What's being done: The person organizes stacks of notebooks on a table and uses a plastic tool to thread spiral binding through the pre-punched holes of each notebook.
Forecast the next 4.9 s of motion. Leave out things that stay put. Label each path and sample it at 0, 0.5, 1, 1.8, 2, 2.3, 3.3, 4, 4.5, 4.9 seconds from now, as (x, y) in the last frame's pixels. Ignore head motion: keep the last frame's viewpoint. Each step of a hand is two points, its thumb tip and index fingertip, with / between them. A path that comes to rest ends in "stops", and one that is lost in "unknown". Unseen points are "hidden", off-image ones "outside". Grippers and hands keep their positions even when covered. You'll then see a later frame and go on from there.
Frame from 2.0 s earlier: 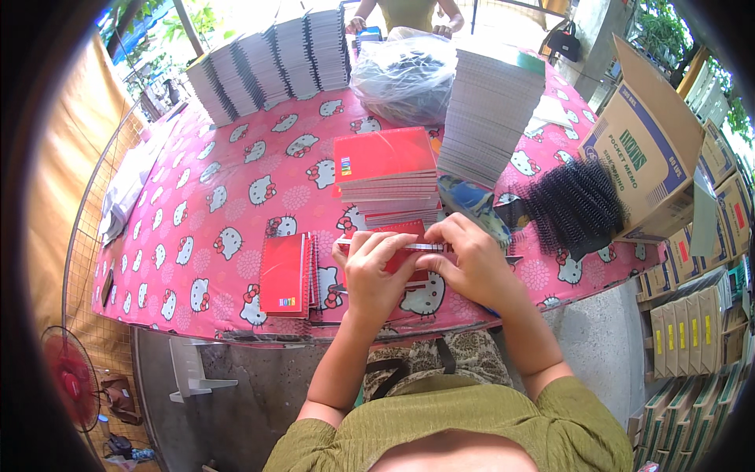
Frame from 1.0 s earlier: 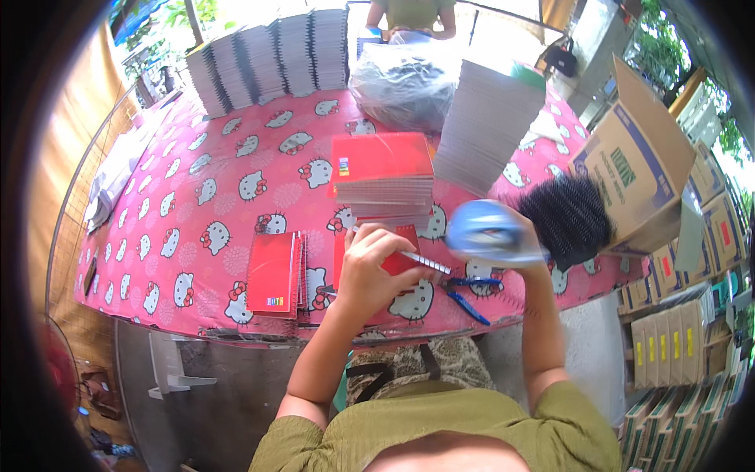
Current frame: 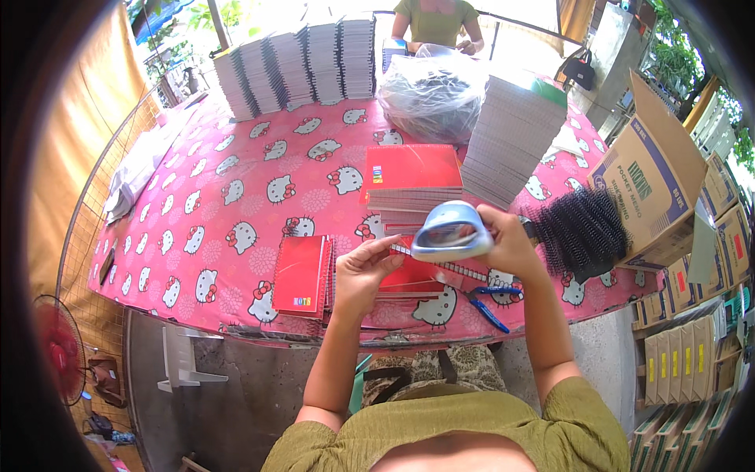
red pocket notebook: (434, 269) (381, 250) (430, 274) (366, 284) (277, 300) (301, 281) (306, 270) stops
red pocket notebook: (401, 274) (401, 274) (401, 274) (401, 274) (401, 274) (401, 274) (401, 274) (401, 274) (408, 258) (418, 284)
blue slipper: (453, 232) (486, 225) stops
blue-handled cutting pliers: (487, 302) (487, 302) (462, 326) (477, 294) (489, 288) (498, 278) stops
black spiral coil: (446, 265) (395, 244) (435, 272) (371, 276) (278, 286) (321, 277) (327, 273) stops
left hand: (399, 261)/(395, 241) (393, 289)/(378, 284) (420, 306)/(406, 302) (323, 297)/(310, 290) (242, 276)/(231, 255) (318, 242)/(315, 211) outside (386, 333)/(393, 285) (379, 253)/(361, 249) (389, 281)/(369, 271)
right hand: (473, 242)/(474, 225) (483, 275)/(500, 250) (459, 344)/(467, 306) (469, 315)/(474, 290) (483, 302)/(496, 276) (480, 297)/(495, 264) (459, 301)/(466, 278) (457, 271)/(455, 260) (436, 268)/(436, 258) (443, 293)/(449, 283)

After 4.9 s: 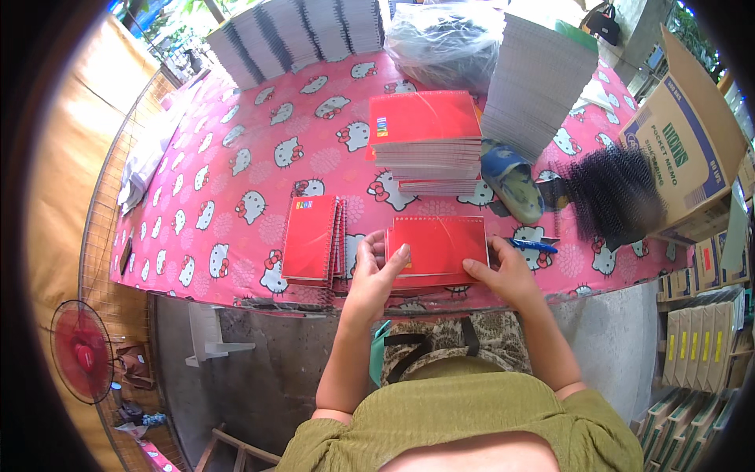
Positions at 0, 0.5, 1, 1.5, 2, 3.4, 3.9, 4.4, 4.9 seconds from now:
red pocket notebook: (438, 245) (455, 249) (434, 255) (433, 255) (435, 255) (441, 262) (456, 265) (451, 260) (453, 268)
blue slipper: (511, 182) (511, 182) (511, 182) (511, 182) (511, 182) (507, 173) (564, 216) (547, 219) (460, 223)
black spiral coil: hidden hidden (552, 183) (529, 252) (520, 262) (527, 273) (544, 287) (499, 267) (465, 266)
left hand: (405, 244)/(385, 232) (410, 262)/(371, 219) (472, 266)/(469, 253) (468, 266)/(465, 249) (468, 266)/(469, 247) (465, 273)/(456, 254) (466, 272)/(452, 255) (441, 260)/(418, 223) (411, 257)/(403, 231)
right hand: (465, 256)/(472, 244) (481, 256)/(493, 244) (543, 199)/(548, 187) (521, 259)/(516, 237) (502, 270)/(500, 250) (507, 201)/(522, 182) (531, 235)/(525, 219) (501, 246)/(497, 214) (494, 226)/(488, 203)

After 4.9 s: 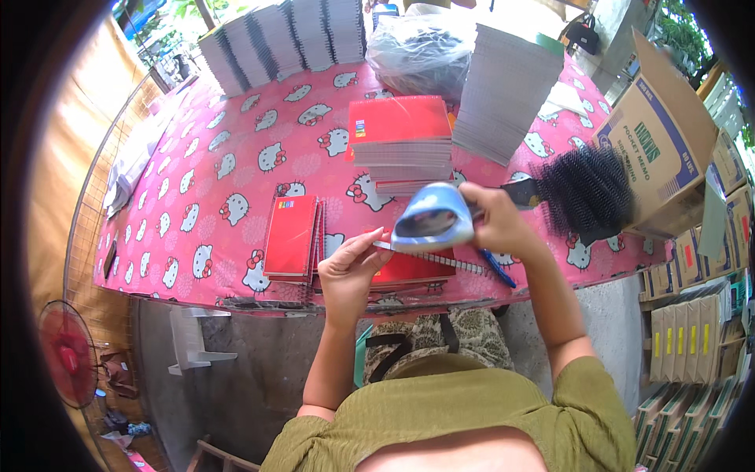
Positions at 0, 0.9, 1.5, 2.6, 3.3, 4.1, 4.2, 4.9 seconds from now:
red pocket notebook: (427, 262) (446, 241) (436, 252) (434, 248) (435, 250) (430, 253) (422, 252) (424, 249)
blue slipper: (433, 219) (501, 159) (492, 176) stops
black spiral coil: (439, 260) (447, 228) (437, 243) (432, 238) (433, 242) (431, 246) (422, 246) (422, 242)
left hand: (387, 253)/(378, 227) (406, 244)/(397, 222) (424, 256)/(414, 232) (420, 251)/(413, 231) (424, 254)/(418, 234) (419, 258)/(417, 237) (414, 257)/(412, 236) (410, 261)/(409, 238)
right hand: (466, 222)/(460, 200) (513, 194)/(525, 182) (439, 245)/(442, 234) (438, 240)/(434, 228) (439, 245)/(438, 232) (423, 279)/(440, 241) (422, 280)/(438, 239) (413, 256)/(415, 231)

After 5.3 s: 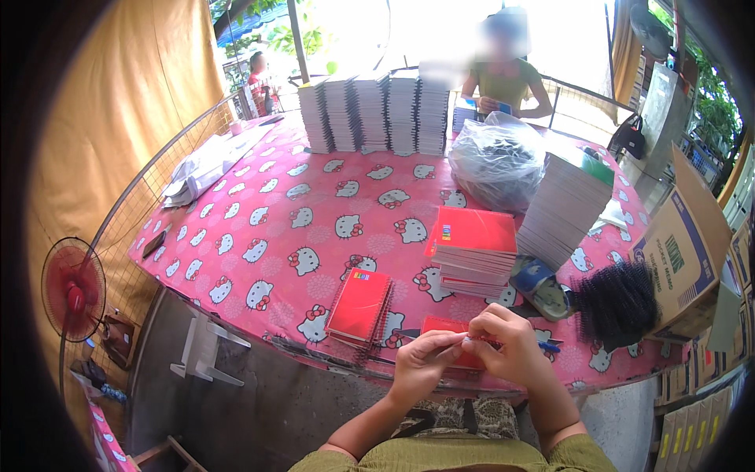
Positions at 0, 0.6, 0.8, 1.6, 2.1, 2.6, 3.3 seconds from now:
red pocket notebook: (470, 345) (464, 344) (468, 351) (357, 304) stops
red pocket notebook: (451, 340) (451, 340) (451, 340) (451, 340) (463, 345) (463, 337) (467, 333)
blue-handled cutting pliers: (549, 347) (549, 347) (549, 347) (524, 353) (538, 346) stops
black spiral coil: (470, 339) (464, 335) (470, 342) (379, 309) stops
left hand: (460, 350)/(463, 335) (462, 345)/(455, 330) (465, 350)/(463, 324) (325, 316)/(316, 321) (382, 321)/(378, 316) (453, 349)/(449, 309) (479, 341)/(482, 334)
right hand: (467, 344)/(472, 333) (471, 340)/(466, 333) (466, 346)/(470, 330) (550, 397)/(550, 376) (485, 350)/(501, 335) (481, 345)/(495, 337) (506, 411)/(512, 411)

